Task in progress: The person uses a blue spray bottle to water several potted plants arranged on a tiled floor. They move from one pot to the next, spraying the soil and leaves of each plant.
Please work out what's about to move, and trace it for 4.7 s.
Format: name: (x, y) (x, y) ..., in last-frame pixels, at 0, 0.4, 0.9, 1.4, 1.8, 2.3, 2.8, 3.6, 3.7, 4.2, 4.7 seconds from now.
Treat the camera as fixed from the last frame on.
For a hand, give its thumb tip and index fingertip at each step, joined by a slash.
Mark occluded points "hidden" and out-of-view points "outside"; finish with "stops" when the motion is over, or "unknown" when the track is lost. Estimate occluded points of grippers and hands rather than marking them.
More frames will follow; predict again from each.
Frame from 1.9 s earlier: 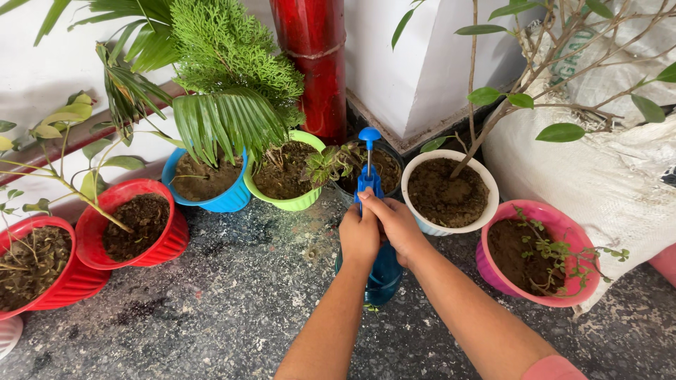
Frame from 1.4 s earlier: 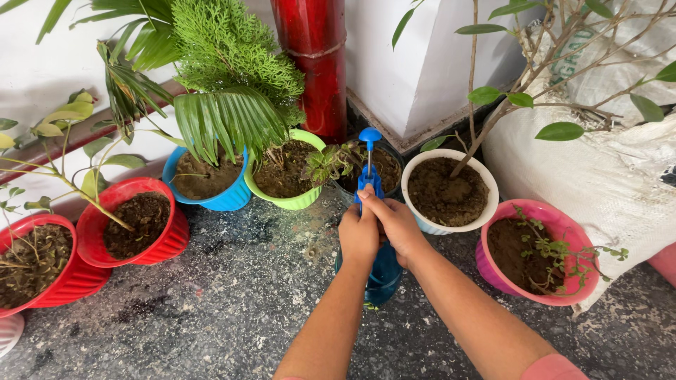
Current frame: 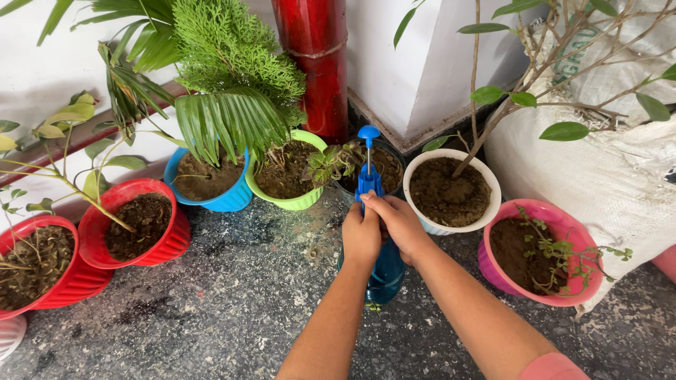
left hand: (371, 194)/(378, 210) (372, 189)/(379, 216) (376, 190)/(382, 216) (381, 192)/(385, 217) (376, 194)/(381, 205) (385, 193)/(392, 206) (371, 187)/(374, 199) (386, 193)/(384, 201) stops
right hand: (368, 195)/(368, 212) (370, 192)/(376, 216) (373, 194)/(378, 216) (378, 194)/(377, 212) (375, 192)/(372, 207) (386, 188)/(376, 191) (373, 181)/(364, 196) (387, 185)/(376, 196) (387, 185)/(376, 196) (387, 187)/(378, 200) (386, 185)/(374, 195)

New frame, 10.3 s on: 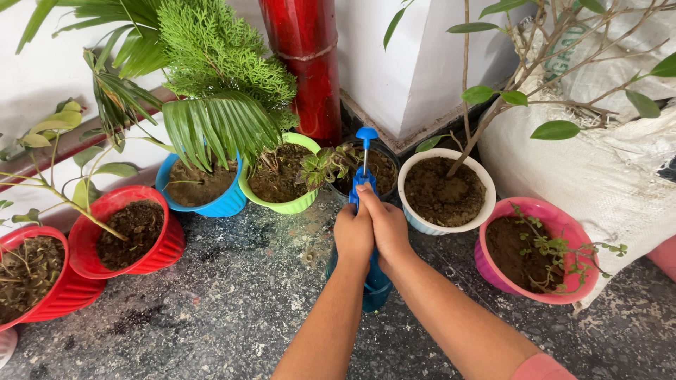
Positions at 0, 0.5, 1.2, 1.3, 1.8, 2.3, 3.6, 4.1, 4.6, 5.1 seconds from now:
blue pump spray bottle: (362, 243) (361, 244) (360, 242) (360, 242) (348, 244) (346, 244) (355, 244) (341, 239) (330, 241) (309, 246)
left hand: (364, 195)/(369, 212) (364, 196)/(368, 216) (366, 194)/(367, 209) (364, 196)/(366, 209) (351, 194)/(357, 214) (351, 195)/(359, 215) (361, 194)/(364, 211) (347, 190)/(353, 208) (318, 190)/(323, 206) (286, 179)/(275, 177)
right hand: (363, 191)/(358, 210) (364, 191)/(360, 210) (367, 188)/(362, 209) (365, 190)/(359, 210) (352, 190)/(343, 210) (351, 192)/(346, 214) (361, 190)/(355, 209) (345, 186)/(339, 207) (320, 188)/(316, 211) (314, 209)/(309, 228)

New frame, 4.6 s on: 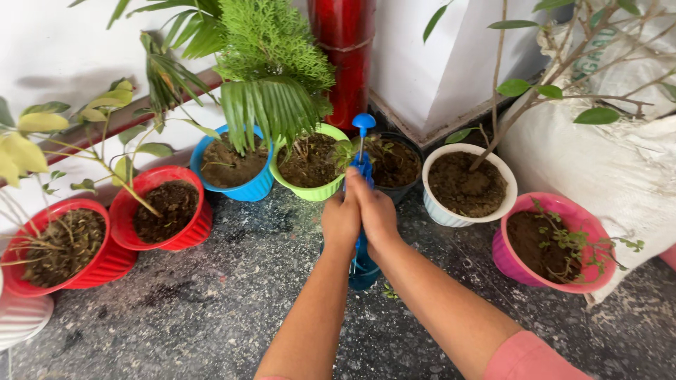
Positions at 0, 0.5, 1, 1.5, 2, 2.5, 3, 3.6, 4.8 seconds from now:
blue pump spray bottle: (359, 226) (341, 228) (378, 229) (386, 231) (389, 223) (388, 218) stops
left hand: (350, 176)/(351, 193) (326, 161)/(312, 160) (387, 114)/(383, 119) (409, 172)/(395, 167) (410, 153)/(395, 135) (389, 125)/(381, 90) (378, 118)/(364, 65) (389, 116)/(371, 102) (394, 97)/(375, 81)
right hand: (355, 173)/(348, 196) (346, 193)/(339, 212) (393, 200)/(374, 224) (401, 202)/(383, 225) (402, 198)/(385, 218) (397, 195)/(381, 218) stops

